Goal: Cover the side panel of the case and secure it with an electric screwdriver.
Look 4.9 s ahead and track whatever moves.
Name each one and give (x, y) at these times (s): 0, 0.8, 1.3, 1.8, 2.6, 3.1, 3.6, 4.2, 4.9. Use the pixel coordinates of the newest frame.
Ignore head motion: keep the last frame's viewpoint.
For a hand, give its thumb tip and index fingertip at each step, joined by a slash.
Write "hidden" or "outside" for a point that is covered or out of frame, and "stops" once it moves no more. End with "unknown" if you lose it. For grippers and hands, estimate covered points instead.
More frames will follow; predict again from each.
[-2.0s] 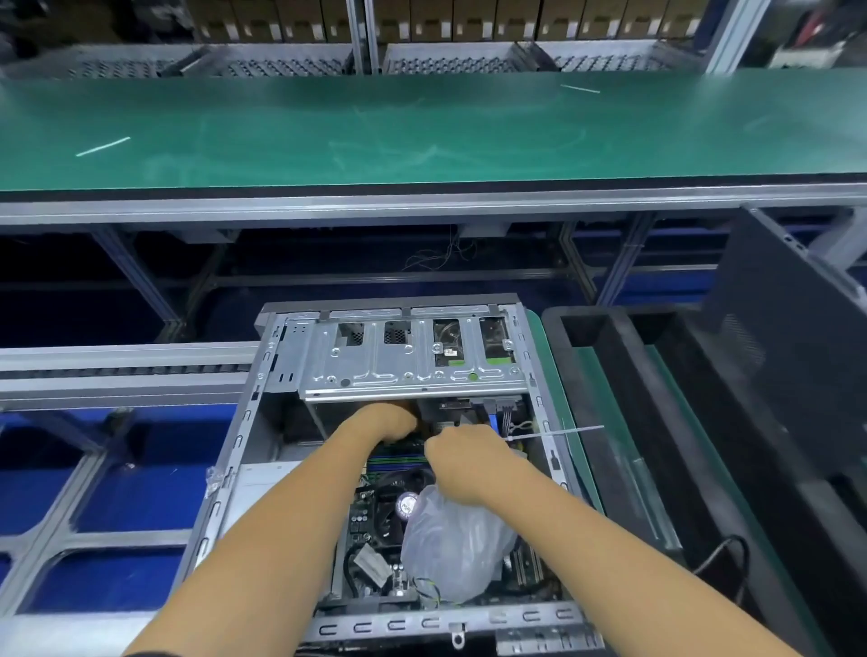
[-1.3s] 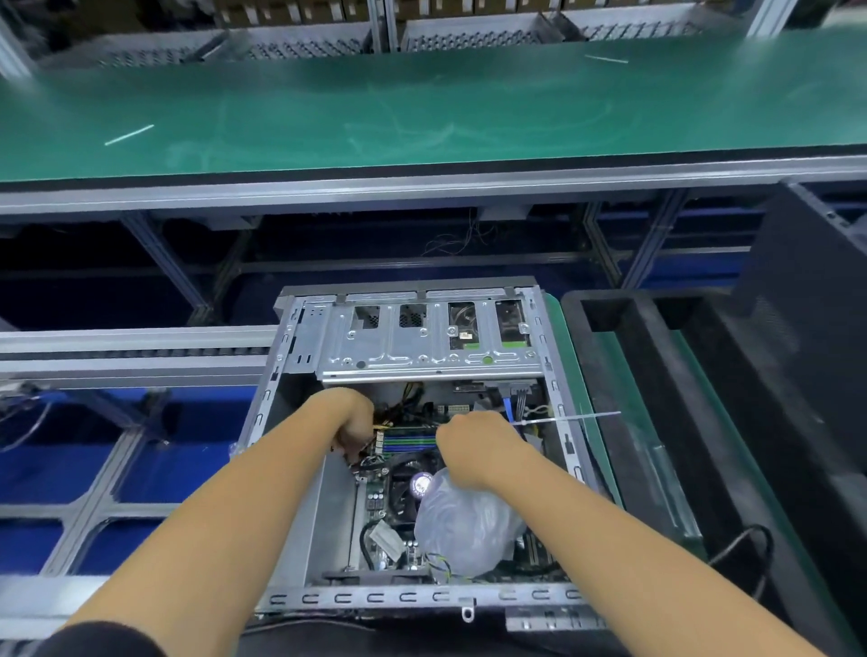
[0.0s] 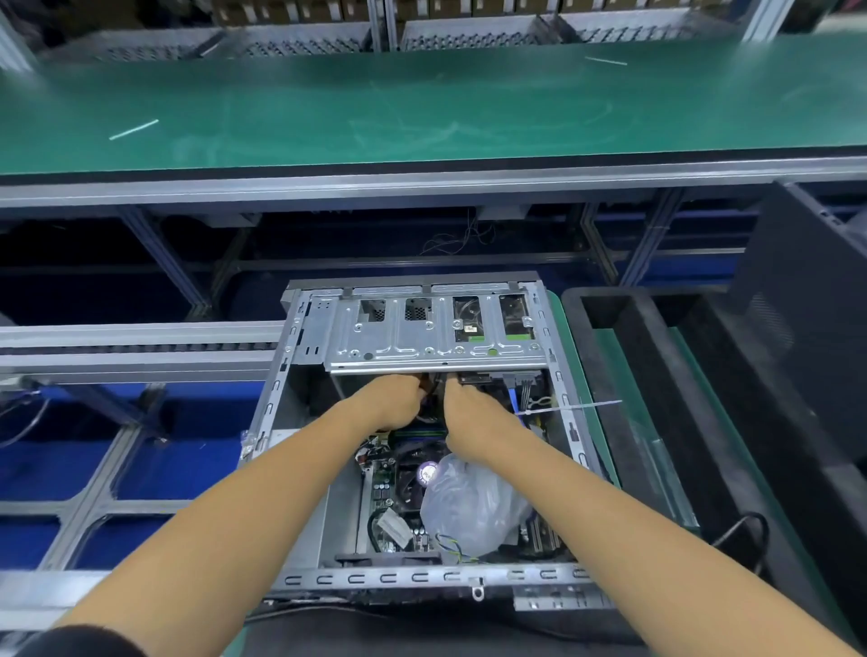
translucent plastic bag: (473, 504) (474, 502) (478, 499) (480, 500) (489, 491) (489, 483) (489, 480) (485, 482) (471, 502)
bundle of internal cables: (431, 401) (429, 400) (434, 401) (443, 410) (449, 403) stops
left hand: (416, 386)/(410, 405) (402, 397)/(397, 408) (401, 394)/(412, 400) (440, 406)/(435, 413) (413, 393)/(416, 397) (430, 384)/(425, 396) (422, 376)/(426, 380) (428, 381)/(432, 385) (435, 391)/(442, 386)
right hand: (459, 429)/(449, 402) (468, 427)/(462, 424) (462, 425)/(450, 366) (468, 423)/(463, 402) (476, 403)/(478, 402) (476, 405)/(473, 401) (459, 384)/(476, 394) (457, 394)/(475, 397) (469, 420)/(468, 411)

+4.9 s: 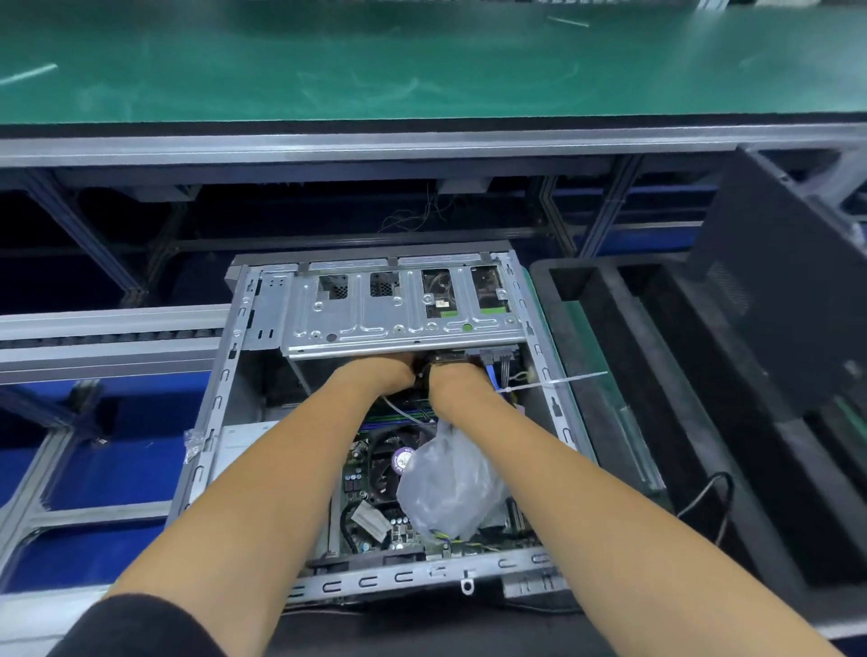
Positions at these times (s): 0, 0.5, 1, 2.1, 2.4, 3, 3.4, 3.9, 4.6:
dark gray side panel: (786, 278) (786, 278) (786, 278) (786, 278) (786, 278) (786, 278) (746, 285) (759, 294) (704, 85)
translucent plastic bag: (448, 485) (447, 488) (447, 488) (438, 491) (461, 482) (491, 456) (491, 456) (491, 456) hidden
bundle of internal cables: (421, 378) (424, 379) (423, 379) (414, 363) (402, 373) (377, 395) stops
left hand: (406, 373)/(414, 367) (413, 365)/(418, 358) (410, 362)/(418, 351) (407, 378)/(402, 381) (411, 381)/(406, 382) (700, 350)/(658, 363) (822, 274)/(817, 294) (789, 260)/(790, 277) (725, 242)/(680, 252)
right hand: (443, 400)/(442, 391) (442, 392)/(442, 396) (440, 388)/(443, 390) (425, 407)/(427, 376) (456, 371)/(433, 383) (729, 303)/(699, 299) (856, 253)/outside outside outside

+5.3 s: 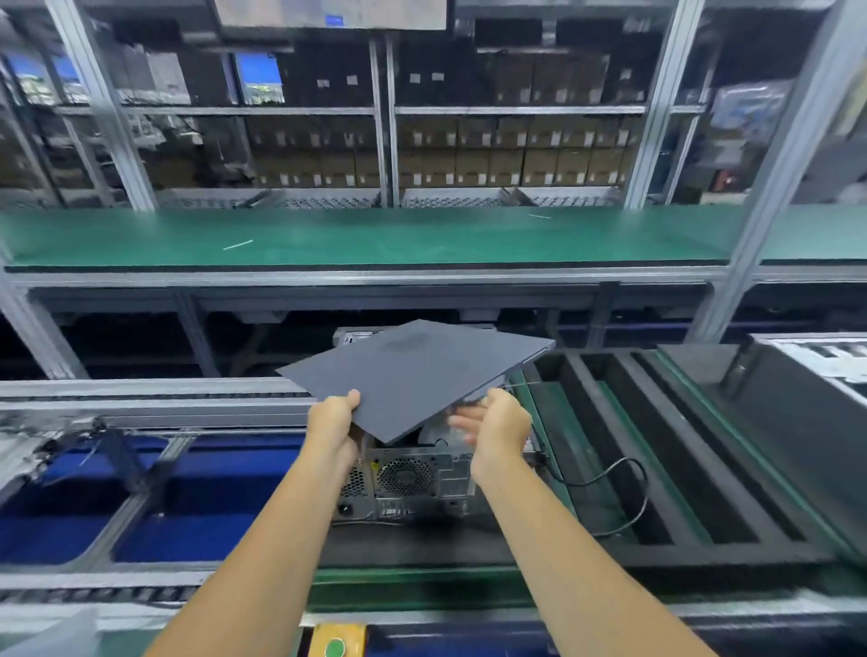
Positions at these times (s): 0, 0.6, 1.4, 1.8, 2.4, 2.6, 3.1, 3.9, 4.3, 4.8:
dark gray side panel: (413, 368) (431, 408) (417, 387) (428, 403) (431, 407) (430, 407) (420, 412) (414, 409) (413, 411) (419, 407)
left hand: (361, 395)/(356, 386) (342, 398)/(352, 395) (329, 382)/(341, 381) (329, 390)/(336, 397) (299, 413)/(305, 406) (306, 427)/(309, 426) (320, 411)/(315, 429) (335, 390)/(323, 372) (360, 393)/(353, 385) (367, 388)/(356, 370)
right hand: (487, 397)/(475, 404) (517, 373)/(515, 391) (498, 367)/(515, 380) (508, 385)/(527, 386) (512, 388)/(529, 400) (522, 390)/(535, 397) (525, 377)/(523, 387) (503, 383)/(508, 382) (487, 389)/(503, 381) (479, 389)/(500, 369)

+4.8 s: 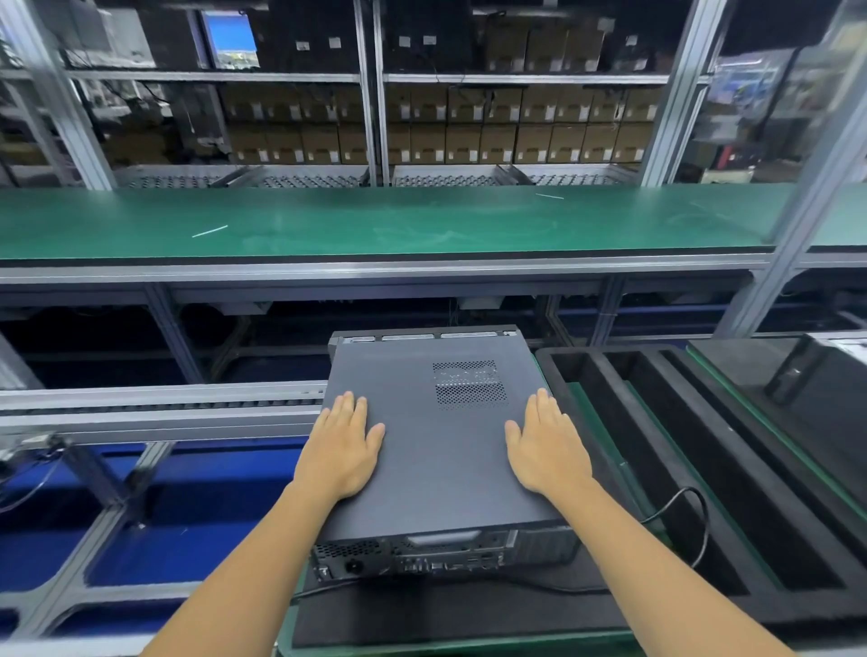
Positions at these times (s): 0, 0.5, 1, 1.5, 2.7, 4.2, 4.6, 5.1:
dark gray side panel: (436, 431) (439, 445) (434, 452) (435, 423) (435, 407) (399, 431) stops
left hand: (378, 418)/(361, 392) (378, 439)/(358, 406) (377, 444)/(356, 413) (380, 416)/(362, 389) (367, 457)/(330, 429) (646, 462)/(646, 467) (669, 524)/(657, 512) unknown
right hand: (516, 417)/(538, 388) (513, 434)/(528, 399) (513, 442)/(531, 405) (502, 414)/(520, 382) (510, 485)/(543, 416) (713, 451)/(703, 460) (707, 489)/(700, 500) unknown

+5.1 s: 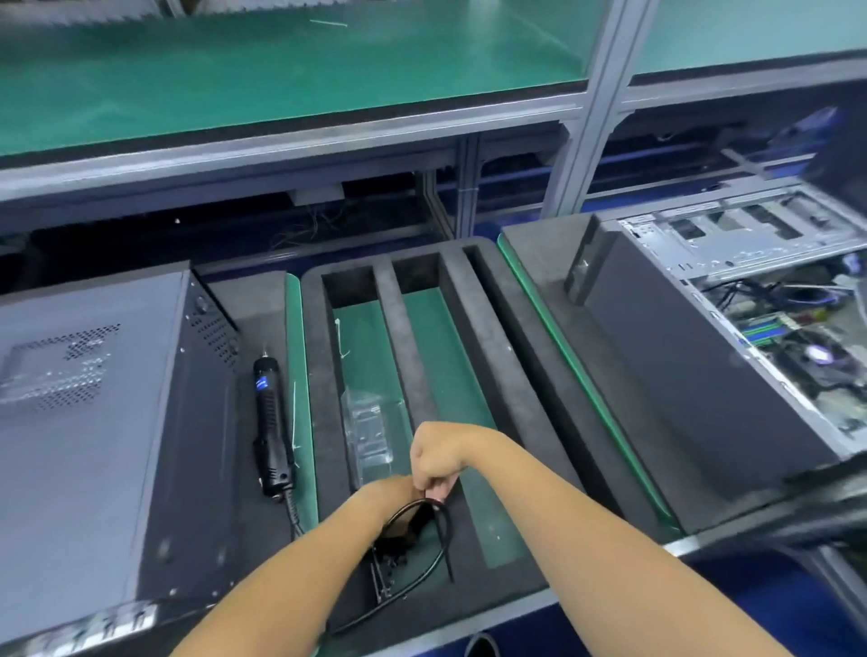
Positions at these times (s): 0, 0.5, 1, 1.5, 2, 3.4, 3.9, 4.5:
black electric screwdriver: (271, 427) (271, 427) (271, 427) (271, 427) (271, 427) (271, 427) (266, 426) (202, 380)

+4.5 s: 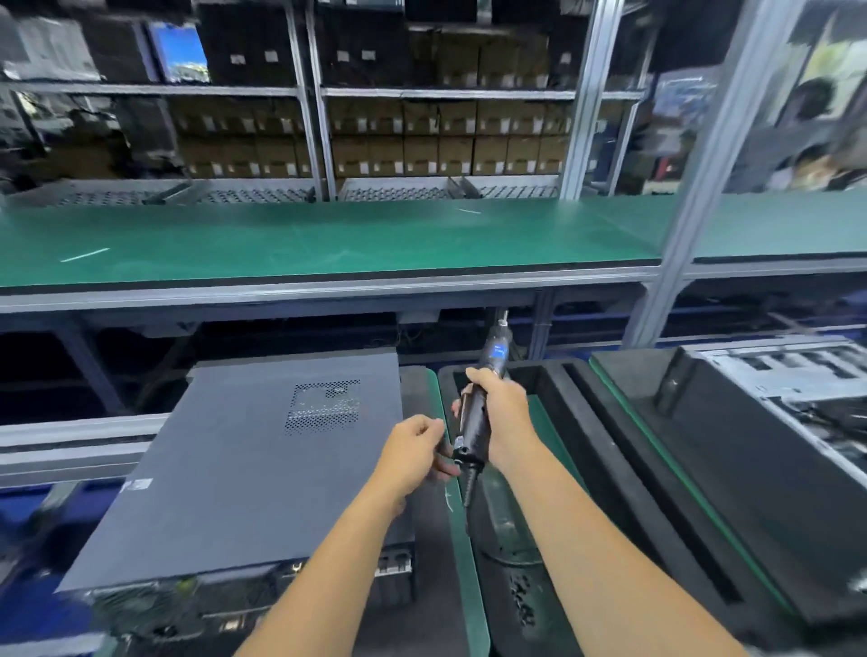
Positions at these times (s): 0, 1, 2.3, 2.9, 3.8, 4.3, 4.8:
black electric screwdriver: (482, 400) outside outside outside outside outside outside
left hand: (439, 421)/(444, 440) (260, 544)/(254, 585) (269, 543)/(257, 579) (292, 572)/(306, 601) (375, 562)/(386, 581) (392, 563)/(403, 574) (393, 561)/(402, 569)
right hand: (464, 375)/(471, 383) (393, 516)/(392, 600) outside outside outside outside outside

